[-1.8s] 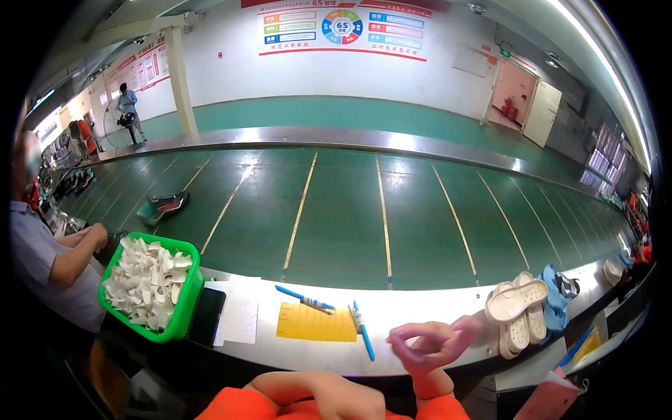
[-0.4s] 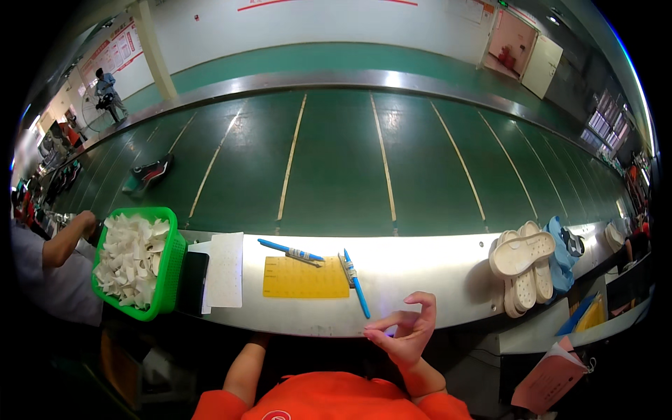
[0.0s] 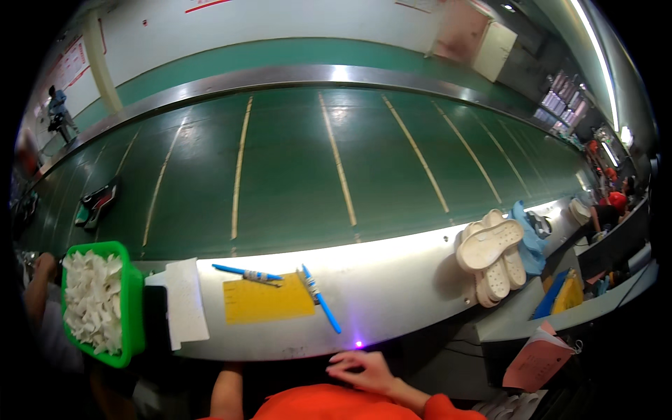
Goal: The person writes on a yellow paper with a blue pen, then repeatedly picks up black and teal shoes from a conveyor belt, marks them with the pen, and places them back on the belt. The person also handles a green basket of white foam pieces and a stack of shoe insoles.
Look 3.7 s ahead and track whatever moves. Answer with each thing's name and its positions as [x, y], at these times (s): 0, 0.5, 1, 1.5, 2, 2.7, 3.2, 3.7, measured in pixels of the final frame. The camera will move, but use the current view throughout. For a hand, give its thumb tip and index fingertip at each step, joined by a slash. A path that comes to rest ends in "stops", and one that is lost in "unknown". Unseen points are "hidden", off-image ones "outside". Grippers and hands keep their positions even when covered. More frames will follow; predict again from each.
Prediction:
right hand: [337, 374]/[336, 357] [343, 373]/[348, 367] [353, 409]/[359, 406] [304, 402]/[292, 398] [312, 366]/[310, 359] [339, 359]/[340, 352] [362, 355]/[368, 350] [324, 290]/[320, 277]

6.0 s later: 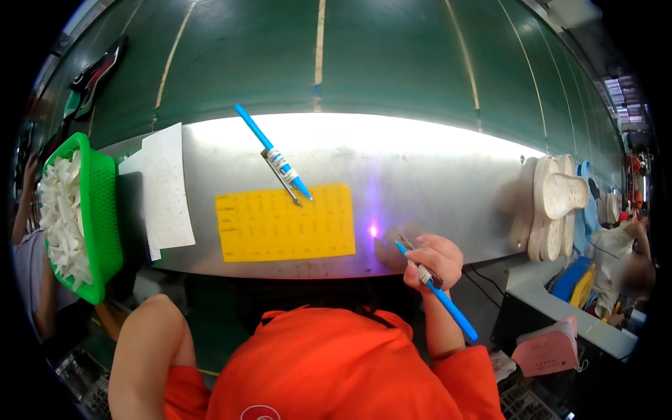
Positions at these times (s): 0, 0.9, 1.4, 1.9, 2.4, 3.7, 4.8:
blue pen with metal tool bound to it: [436, 290] [468, 243] [456, 241] [412, 240] [408, 236] [411, 246] [404, 253]
right hand: [406, 258]/[411, 254] [449, 220]/[448, 223] [431, 219]/[435, 223] [368, 222]/[379, 224] [367, 217]/[380, 221] [364, 223]/[378, 225] [361, 223]/[372, 227]

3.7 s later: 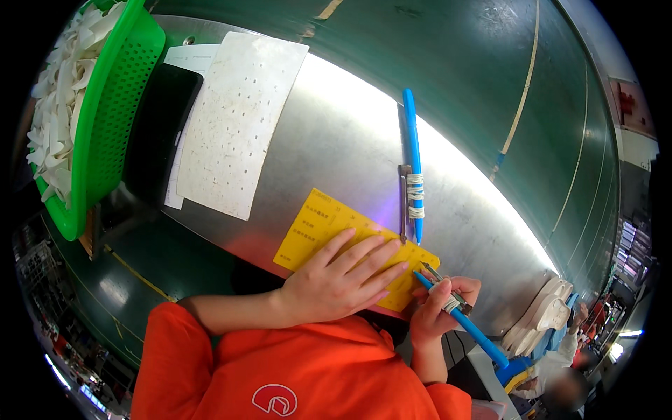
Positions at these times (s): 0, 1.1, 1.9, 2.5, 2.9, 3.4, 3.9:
yellow printed card: [355, 250] [350, 247] [352, 249] [350, 275] [355, 282] [339, 296] [378, 397]
blue pen with metal tool bound to it: [461, 317] [455, 321] [459, 320] [458, 321] [437, 314] [483, 345] outside
left hand: [383, 288]/[402, 263] [385, 305]/[400, 261] [390, 304]/[405, 263] [375, 314]/[386, 286] [342, 348]/[338, 335] [367, 331]/[381, 320] [410, 406]/[430, 385]
right hand: [440, 282]/[444, 285] [440, 283]/[441, 285] [438, 281]/[442, 284] [450, 301]/[452, 292] [411, 295]/[419, 293] [474, 339]/[474, 332] outside

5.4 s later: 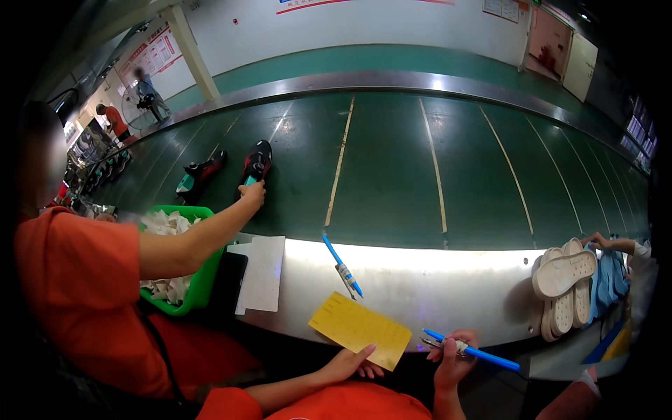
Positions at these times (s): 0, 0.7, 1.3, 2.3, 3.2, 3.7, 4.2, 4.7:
blue pen with metal tool bound to it: [470, 350] [451, 344] [420, 338] [408, 356] [413, 355] [400, 350] [404, 354] [411, 353]
left hand: [373, 344]/[381, 358] [368, 387]/[375, 387] [388, 369]/[388, 365] [386, 387]/[383, 389] [386, 385]/[386, 388] [388, 380]/[380, 391] stops
right hand: [450, 340]/[452, 337] [425, 345]/[431, 332] [397, 358]/[398, 351] [390, 376]/[390, 363] [396, 375]/[395, 363] [393, 368]/[388, 354] [394, 374]/[390, 352] [399, 371]/[394, 347]

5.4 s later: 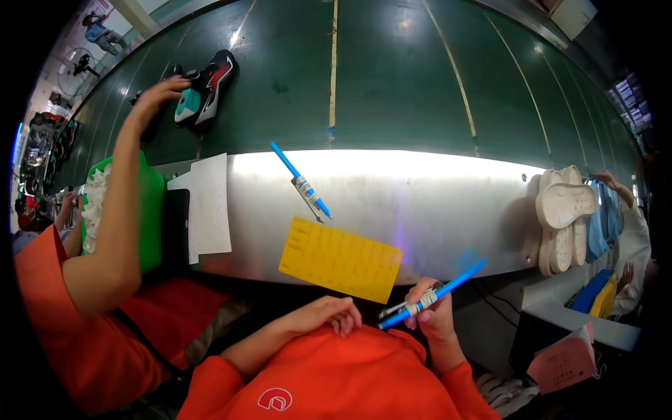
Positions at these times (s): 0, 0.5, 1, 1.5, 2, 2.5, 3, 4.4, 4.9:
yellow printed card: [340, 260] [333, 281] [314, 316] [313, 317] hidden hidden hidden hidden [307, 287]
blue pen with metal tool bound to it: [435, 295] [466, 299] [452, 353] [450, 357] [450, 357] [447, 355] [446, 351] [457, 364] [490, 299]
left hand: [349, 298]/[358, 326] [358, 306]/[367, 296] [355, 339]/[369, 320] [357, 342]/[371, 324] unknown
right hand: [417, 313]/[409, 301] [440, 296]/[448, 286] [421, 346]/[447, 333] [413, 347]/[437, 339] [417, 347]/[442, 337] [415, 354]/[436, 340] [419, 366]/[448, 326] [451, 354]/[462, 328] [498, 294]/[488, 280]

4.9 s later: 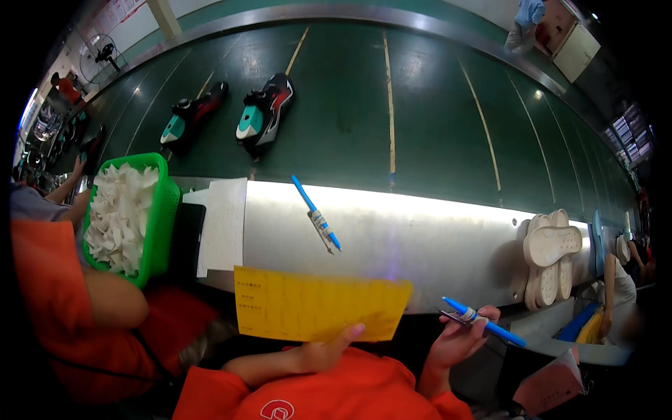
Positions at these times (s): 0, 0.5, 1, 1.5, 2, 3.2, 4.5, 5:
yellow printed card: [320, 308] [321, 257] [284, 287] [300, 296] [314, 288] [302, 282] [298, 277] [299, 277]
blue pen with metal tool bound to it: [483, 322] [474, 302] [434, 256] [419, 250] stops
blue pen with metal tool bound to it: [316, 214] [316, 214] [316, 214] [316, 214] [379, 225] [369, 314] [363, 292] [359, 294]
left hand: [361, 328]/[371, 314] [362, 274]/[370, 266] [306, 302]/[323, 311] [314, 307]/[326, 319] [338, 306]/[358, 327] [353, 363]/[346, 369] [337, 308]/[326, 274] [340, 307]/[335, 280]
right hand: [489, 319]/[480, 309] [472, 293]/[459, 295] [428, 253]/[434, 254] [338, 232]/[351, 220] [381, 243]/[386, 242] [359, 349]/[366, 329] [367, 296]/[376, 299] [361, 298]/[372, 299]

